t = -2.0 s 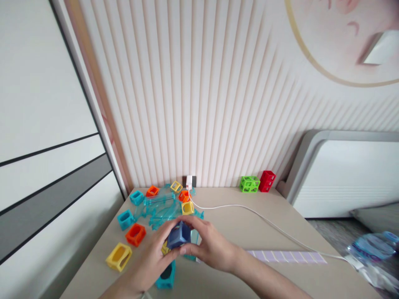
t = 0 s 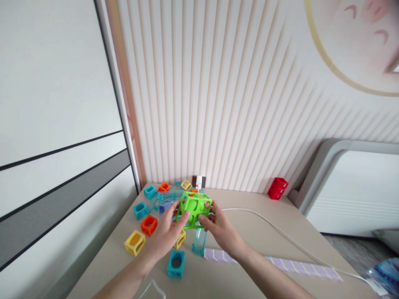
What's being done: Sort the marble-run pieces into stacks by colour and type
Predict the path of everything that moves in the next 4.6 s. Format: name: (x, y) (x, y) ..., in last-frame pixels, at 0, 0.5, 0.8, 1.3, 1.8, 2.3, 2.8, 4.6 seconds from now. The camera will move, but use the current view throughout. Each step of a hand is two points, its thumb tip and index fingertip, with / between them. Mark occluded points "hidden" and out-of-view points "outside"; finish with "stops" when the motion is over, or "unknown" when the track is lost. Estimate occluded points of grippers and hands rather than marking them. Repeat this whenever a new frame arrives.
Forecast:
green cube: (203, 203) (206, 192) (189, 178) (189, 176) (182, 178) (180, 184) stops
green cube: (201, 218) (203, 206) (189, 188) (185, 187) (183, 190) (181, 195) (173, 199) (173, 199)
green cube: (189, 202) (159, 198) (143, 198) (146, 194) (144, 189) (141, 199) (147, 200) (188, 229)
green cube: (187, 218) (157, 215) (141, 216) (142, 218) (142, 214) (136, 224) (141, 224) (165, 243)
left hand: (187, 210)/(185, 201) (154, 201)/(163, 202) (139, 202)/(144, 202) (144, 199)/(146, 197) (142, 194)/(147, 194) (139, 202)/(142, 204) (145, 203)/(147, 204) (166, 243)/(173, 231)
right hand: (199, 214)/(205, 210) (205, 196)/(207, 197) (188, 177)/(191, 179) (185, 177)/(186, 176) (178, 178)/(180, 176) (176, 185)/(179, 183) (174, 180)/(175, 184) (274, 184)/(283, 184)

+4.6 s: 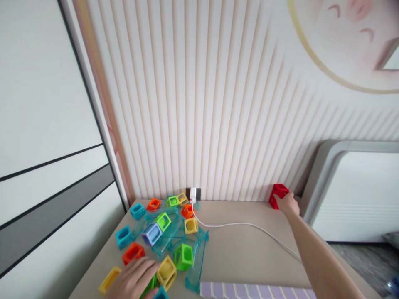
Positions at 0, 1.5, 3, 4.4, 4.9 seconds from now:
red cube: (281, 189) (141, 213) (136, 226) stops
red cube: (277, 196) (183, 235) (162, 226) (151, 200) (151, 200)
red cube: (275, 203) (187, 257) (182, 250) (178, 235) (178, 235)
lilac snake twist puzzle: (268, 292) (268, 292) (268, 292) (268, 292) outside
left hand: (153, 285)/(162, 267) (149, 209)/(150, 211) (163, 231)/(168, 213) unknown
right hand: (275, 192)/(285, 191) (184, 236)/(183, 233) (178, 249)/(178, 225) outside/(244, 283) outside/(249, 289)

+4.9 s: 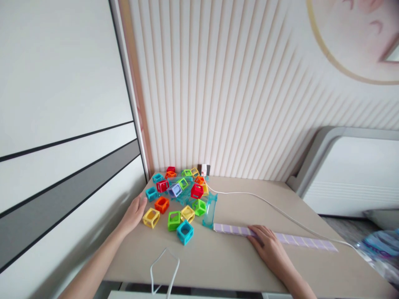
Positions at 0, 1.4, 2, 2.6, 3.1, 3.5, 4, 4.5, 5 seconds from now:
lilac snake twist puzzle: (276, 238) (231, 192) (228, 198) (224, 201) (222, 201) (219, 202) (219, 199) (220, 201) (218, 202)
left hand: (145, 198)/(144, 193) (196, 199)/(196, 190) (195, 208)/(189, 204) (191, 205)/(191, 195) (191, 198)/(191, 192) (189, 201)/(190, 191) (190, 197)/(198, 192) (195, 202)/(196, 189) (188, 196)/(193, 188)
right hand: (249, 235)/(247, 228) (221, 197)/(213, 191) (224, 201)/(221, 195) (221, 205)/(220, 197) (217, 205)/(217, 196) (216, 205)/(217, 201) (218, 203)/(217, 194) (218, 203)/(217, 198) (216, 205)/(214, 202)

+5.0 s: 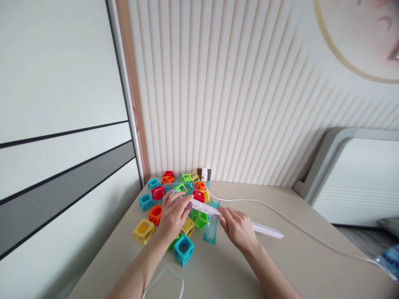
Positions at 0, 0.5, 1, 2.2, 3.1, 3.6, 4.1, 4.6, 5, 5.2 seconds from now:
lilac snake twist puzzle: (224, 215) (222, 213) (221, 213) (216, 214) (227, 216) (221, 219) (222, 216) (224, 216) (230, 216) (230, 216)
left hand: (188, 204)/(193, 196) (193, 207)/(194, 201) (192, 205)/(192, 213) (190, 207)/(192, 210) (204, 222)/(207, 217) (204, 219)/(208, 217) (204, 216)/(203, 218) (204, 218)/(200, 221) (202, 213)/(204, 216) (201, 214)/(203, 214)
right hand: (219, 216)/(218, 212) (216, 214)/(214, 202) (215, 216)/(213, 204) (212, 219)/(210, 207) (219, 220)/(212, 213) (214, 223)/(212, 212) (222, 219)/(215, 215) (221, 219)/(214, 217) (222, 220)/(217, 218) (222, 220)/(217, 218)

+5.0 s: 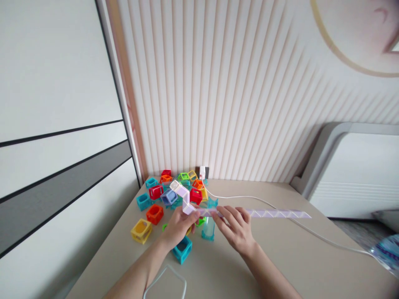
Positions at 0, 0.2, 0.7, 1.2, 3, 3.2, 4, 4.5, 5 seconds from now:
lilac snake twist puzzle: (228, 213) (227, 214) (213, 217) (210, 216) (203, 211) (201, 216) (201, 215) (200, 211) (203, 214)
left hand: (199, 211)/(201, 214) (199, 212)/(201, 212) (196, 216)/(202, 214) (196, 216)/(200, 212) (191, 208)/(187, 219) (191, 204)/(187, 215) (197, 212)/(198, 212) (196, 211)/(195, 213) (198, 210)/(199, 211)
right hand: (220, 217)/(214, 215) (219, 218)/(214, 216) (213, 224)/(211, 211) (210, 224)/(208, 208) (208, 217)/(204, 207) (210, 218)/(204, 210) (214, 218)/(202, 209) (224, 203)/(214, 217) (218, 204)/(214, 218)

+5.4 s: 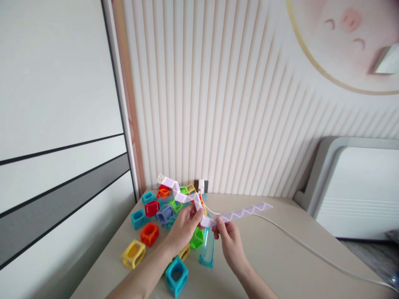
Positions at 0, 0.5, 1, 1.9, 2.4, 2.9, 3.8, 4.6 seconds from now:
lilac snake twist puzzle: (205, 221) (203, 189) (201, 195) (195, 188) (193, 188) (188, 186) (189, 184) (192, 182)
left hand: (206, 210)/(205, 216) (204, 183)/(201, 189) (201, 186)/(193, 197) (194, 178)/(192, 190) (203, 186)/(202, 181) (199, 184)/(196, 186) (198, 183)/(198, 184) (194, 181)/(194, 176)
right hand: (218, 216)/(214, 232) (215, 179)/(212, 192) (207, 205)/(203, 193) (199, 201)/(198, 199) (205, 191)/(197, 204) (201, 204)/(202, 220) (202, 199)/(192, 203) (208, 190)/(205, 205)

